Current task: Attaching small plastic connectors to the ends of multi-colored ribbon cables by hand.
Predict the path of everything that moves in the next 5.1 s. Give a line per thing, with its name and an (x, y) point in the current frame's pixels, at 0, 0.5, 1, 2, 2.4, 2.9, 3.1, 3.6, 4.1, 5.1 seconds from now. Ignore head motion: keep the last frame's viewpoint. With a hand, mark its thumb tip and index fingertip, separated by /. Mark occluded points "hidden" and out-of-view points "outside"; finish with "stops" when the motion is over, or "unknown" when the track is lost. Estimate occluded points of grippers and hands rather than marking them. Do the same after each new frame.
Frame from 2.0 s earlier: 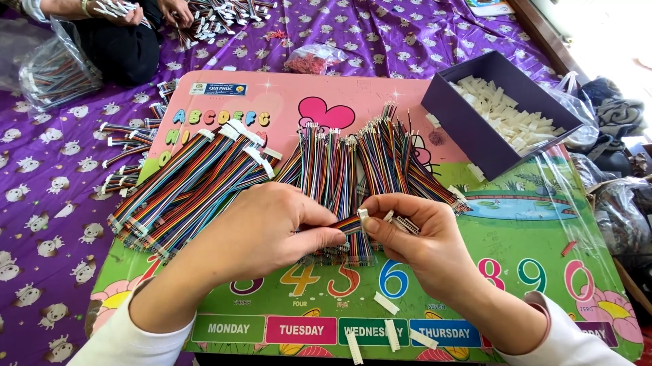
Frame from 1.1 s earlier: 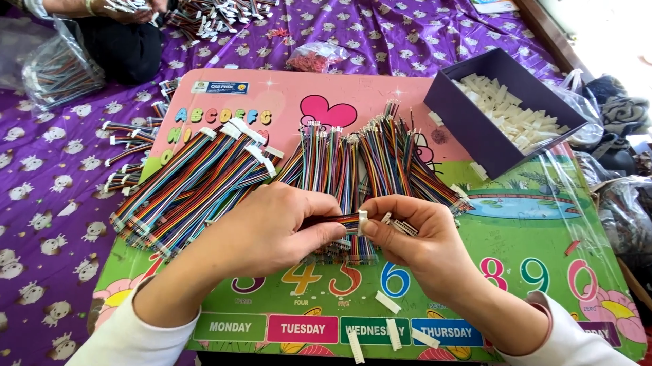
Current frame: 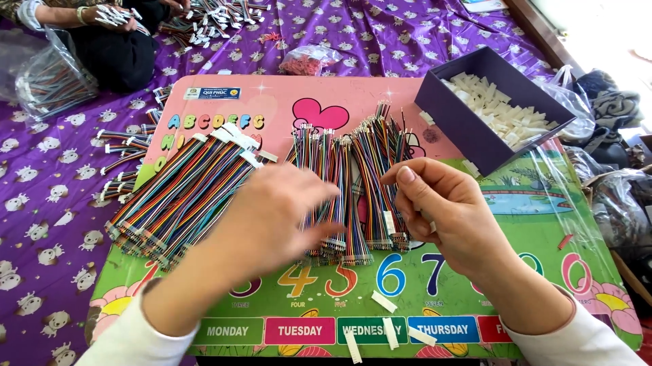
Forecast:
rainbow ribbon cable: hidden hidden (373, 168) (339, 166) (325, 210) (317, 265) (320, 267) (322, 278) (315, 279) (360, 226)
small bunch of white connectors: (432, 227) hidden hidden (390, 244) (373, 276) (411, 244) (429, 228) (427, 231) (425, 233) (422, 237)
left hand: (337, 229)/(332, 192) (355, 245)/(361, 188) (333, 183)/(348, 181) (357, 205)/(369, 204) (320, 176)/(343, 172) (362, 225)/(374, 223) (367, 237)/(382, 232) (372, 241)/(378, 252) (367, 239)/(379, 235) (369, 244)/(382, 238)
right hand: (406, 174)/(389, 183) (367, 221)/(375, 254) (393, 236)/(375, 243) (352, 253)/(373, 265) (344, 292)/(367, 301) (389, 219)/(377, 203) (385, 226)/(381, 211) (385, 224)/(372, 211) (383, 229)/(375, 218) (384, 234)/(380, 224)

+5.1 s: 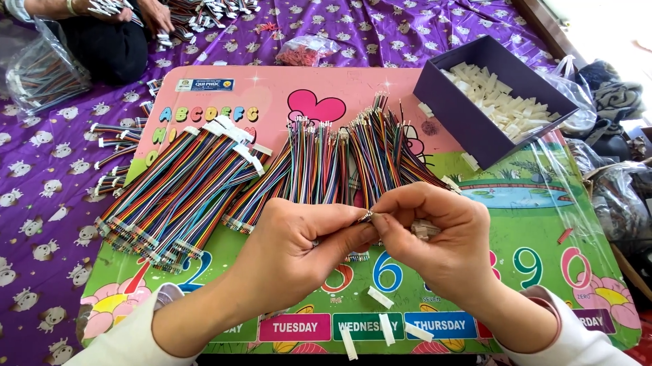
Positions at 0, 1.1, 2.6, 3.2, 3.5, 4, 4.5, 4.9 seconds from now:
rainbow ribbon cable: (359, 219) (364, 216) (324, 267) (318, 261) (312, 259) (331, 173) (347, 247) (310, 264)
white plastic connector: (380, 297) (380, 297) (380, 297) (380, 297) (380, 297) (389, 301) (369, 271) (373, 254)
small bunch of white connectors: (423, 230) (427, 224) hidden hidden hidden hidden (415, 255) (413, 241)
left hand: (368, 237)/(381, 231) (369, 234)/(385, 223) (369, 232)/(374, 242) (368, 226)/(379, 231) (367, 234)/(375, 244) (337, 191)/(348, 187) (346, 257)/(352, 266) (347, 261)/(355, 269)
right hand: (384, 227)/(379, 216) (389, 219)/(382, 213) (381, 202)/(369, 207) (388, 198)/(375, 211) (381, 208)/(369, 211) (375, 291)/(386, 284) (385, 282)/(383, 275) (383, 268)/(376, 252)

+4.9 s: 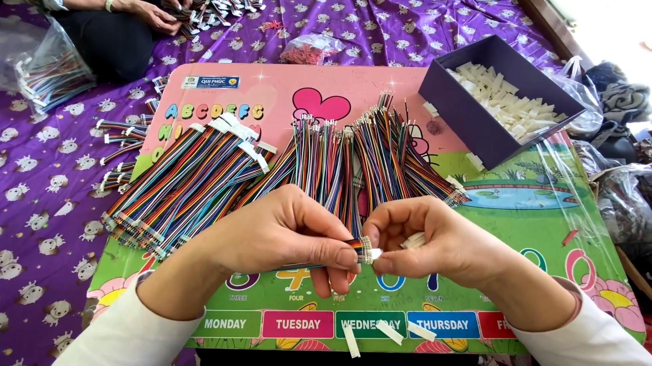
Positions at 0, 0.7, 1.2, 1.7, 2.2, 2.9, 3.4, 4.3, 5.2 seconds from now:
rainbow ribbon cable: (311, 263) (305, 258) (303, 255) (304, 255) (303, 256) (345, 230) (343, 230) (296, 261) (338, 230)
white plastic connector: (374, 254) (369, 230) (366, 228) (364, 230) (363, 232) (362, 228) (359, 230) (366, 216) (354, 229)
small bunch of white connectors: (414, 241) (416, 220) (413, 221) (413, 222) (413, 224) (412, 220) (409, 223) (416, 217) (399, 231)
left hand: (348, 261)/(356, 269) (345, 253)/(348, 264) (344, 248)/(345, 260) (344, 248)/(344, 261) (343, 249)/(343, 263) (342, 244)/(346, 255) (342, 242)/(343, 256) (345, 243)/(347, 257) (338, 246)/(333, 261)
right hand: (384, 268)/(376, 252) (380, 232)/(365, 225) (380, 231)/(361, 220) (379, 233)/(361, 222) (374, 237)/(361, 225) (372, 233)/(361, 223) (367, 238)/(360, 225) (372, 224)/(364, 215) (360, 241)/(353, 231)

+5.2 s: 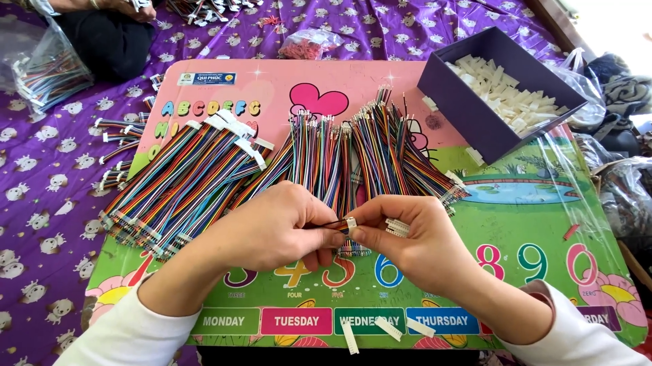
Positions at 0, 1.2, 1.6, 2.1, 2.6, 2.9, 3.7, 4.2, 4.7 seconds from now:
rainbow ribbon cable: (336, 227) (344, 217) (342, 219) (343, 219) (342, 215) (312, 215) (330, 220) (343, 217) (210, 205)
white plastic connector: (351, 226) (360, 212) (361, 216) (363, 214) (366, 211) (371, 204) (367, 209) (364, 209) (251, 153)
small bunch of white connectors: (397, 228) (406, 210) (407, 211) (412, 210) (412, 208) (418, 205) (415, 207) (412, 207) (423, 197)
left hand: (335, 243)/(331, 258) (340, 219)/(335, 228) (338, 219)/(331, 226) (337, 221)/(329, 226) (346, 213)/(340, 221) (329, 176)/(343, 166) (335, 208)/(341, 208) (339, 209)/(346, 210) (237, 143)/(229, 135)
right hand: (358, 238)/(351, 228) (370, 216)/(360, 204) (370, 219)/(360, 210) (372, 218)/(363, 208) (373, 214)/(363, 205) (381, 207)/(367, 197) (378, 215)/(367, 202) (373, 215)/(363, 203) (384, 193)/(369, 185)

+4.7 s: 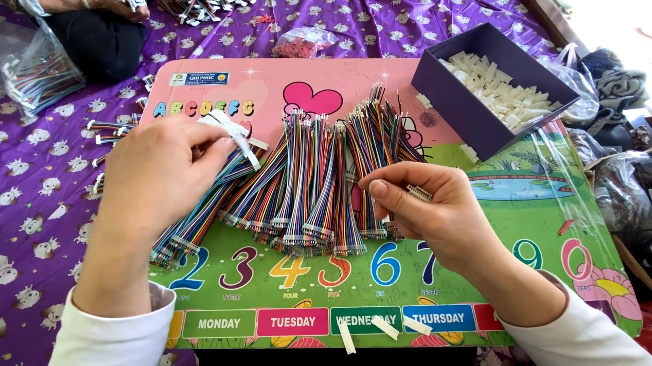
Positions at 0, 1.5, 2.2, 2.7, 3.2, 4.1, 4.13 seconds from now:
rainbow ribbon cable: hidden (336, 149) (306, 256) (311, 265) stops
small bunch of white connectors: (420, 193) (393, 229) hidden hidden hidden hidden hidden
left hand: (232, 140)/(224, 132) (350, 197)/(366, 188) (352, 221)/(369, 216) (361, 238)/(373, 236) (359, 238)/(369, 233) (364, 238)/(372, 237) (364, 237)/(372, 237)
right hand: (380, 189)/(365, 182) (356, 237)/(358, 245) (380, 206)/(357, 193) (377, 210)/(361, 211) (386, 202)/(361, 209) (372, 212)/(355, 211) (374, 208)/(356, 211)

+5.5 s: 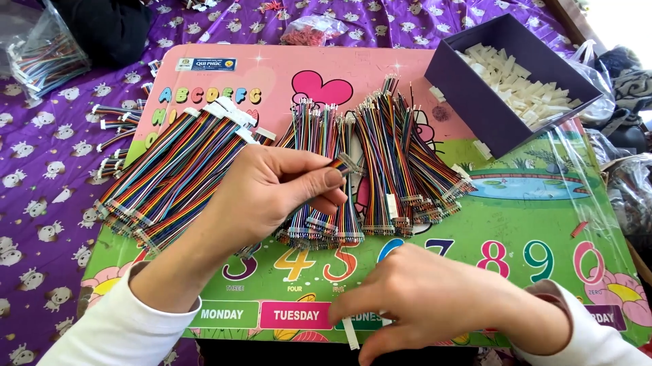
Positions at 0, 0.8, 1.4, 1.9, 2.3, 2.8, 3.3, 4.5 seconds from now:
rainbow ribbon cable: (336, 168) (343, 180) (354, 187) (353, 190) (351, 187) (359, 220) (358, 231) (346, 219)
white plastic connector: (350, 333) (389, 197) (380, 201) (378, 201) (383, 187) (362, 205) (368, 220) (362, 214)
small bunch of white connectors: hidden (439, 233) (438, 232) (437, 232) (436, 232) hidden hidden (416, 209)
left hand: (334, 180)/(345, 180) (340, 195)/(351, 190) (346, 202)/(357, 197) (348, 206)/(359, 199) (345, 206)/(356, 197) (350, 233)/(360, 237) (349, 244)/(362, 244) (338, 231)/(343, 242)
right hand: (365, 360)/(345, 321) (399, 196)/(383, 191) (392, 191)/(377, 186) (390, 197)/(376, 196) (399, 176)/(377, 177) (380, 206)/(362, 205) (381, 220)/(370, 216) (376, 220)/(365, 206)

